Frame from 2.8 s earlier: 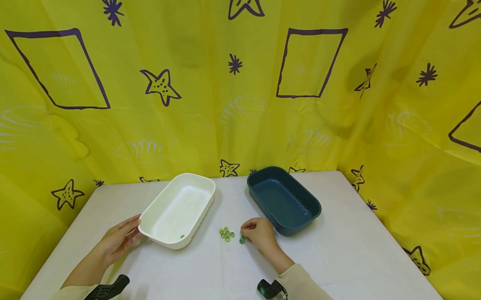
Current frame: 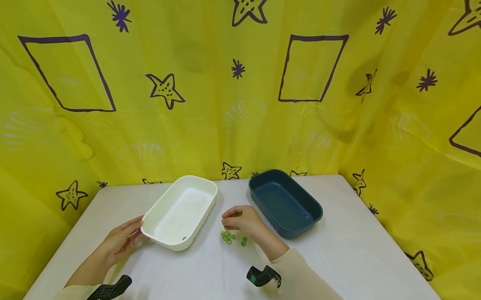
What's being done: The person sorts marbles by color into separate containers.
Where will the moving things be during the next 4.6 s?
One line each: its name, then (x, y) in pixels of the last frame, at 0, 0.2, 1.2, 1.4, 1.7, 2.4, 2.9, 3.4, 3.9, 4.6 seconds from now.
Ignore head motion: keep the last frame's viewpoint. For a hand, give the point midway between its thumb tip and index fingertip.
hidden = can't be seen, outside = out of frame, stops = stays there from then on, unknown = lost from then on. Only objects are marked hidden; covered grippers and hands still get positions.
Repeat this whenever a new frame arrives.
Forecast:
green glass marble: (223, 221) (216, 222) (199, 219) (198, 217) (193, 217) (182, 218) (184, 219) (172, 211) stops
right hand: (225, 221) (220, 220) (197, 217) (193, 217) (189, 217) (181, 218) (181, 219) (180, 219) (201, 211) (248, 233)

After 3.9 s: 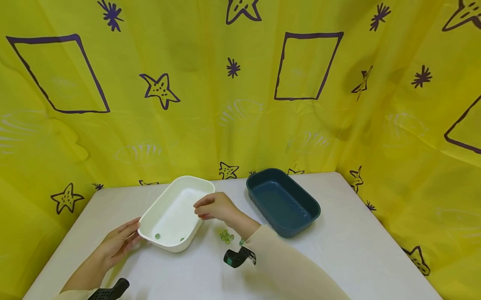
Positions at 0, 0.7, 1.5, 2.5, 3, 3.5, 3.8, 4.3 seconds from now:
right hand: (198, 211) (246, 233) (245, 236) (246, 240) (247, 239) (247, 236) stops

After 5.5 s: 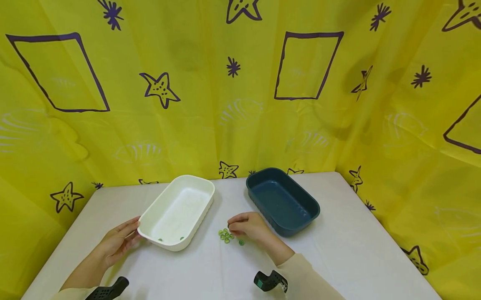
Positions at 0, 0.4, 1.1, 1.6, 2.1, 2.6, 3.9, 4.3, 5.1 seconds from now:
green glass marble: (228, 226) (223, 222) (206, 220) (191, 222) (183, 226) (183, 237) stops
right hand: (232, 226) (226, 222) (209, 219) (194, 222) (188, 225) (189, 225) (243, 234) (243, 240) (243, 244)

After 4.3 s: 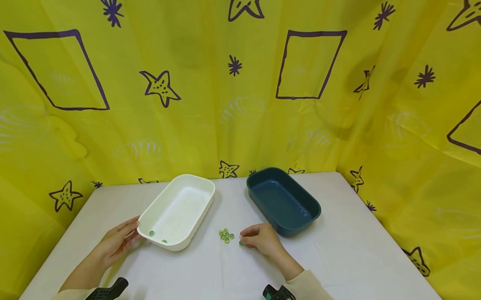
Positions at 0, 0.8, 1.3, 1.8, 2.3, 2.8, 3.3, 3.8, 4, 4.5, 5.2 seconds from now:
green glass marble: (241, 242) (241, 242) (242, 242) (243, 240) (239, 237) (231, 233) (220, 227) (206, 223) (203, 221) (191, 221) (175, 240)
right hand: (244, 240) (244, 244) (245, 244) (245, 242) (241, 237) (234, 233) (223, 226) (210, 221) (206, 219) (196, 216) (195, 216)

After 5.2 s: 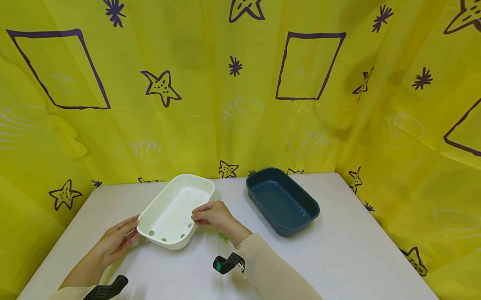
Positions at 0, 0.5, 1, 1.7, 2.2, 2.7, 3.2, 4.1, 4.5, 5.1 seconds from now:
left hand: (142, 220) (142, 219) (142, 220) (142, 220) (142, 221) (142, 220) (142, 220) (142, 220) (149, 214) (215, 236)
right hand: (195, 216) (196, 217) (203, 218) (233, 203) (280, 185) (319, 187) (321, 201) (319, 204) stops

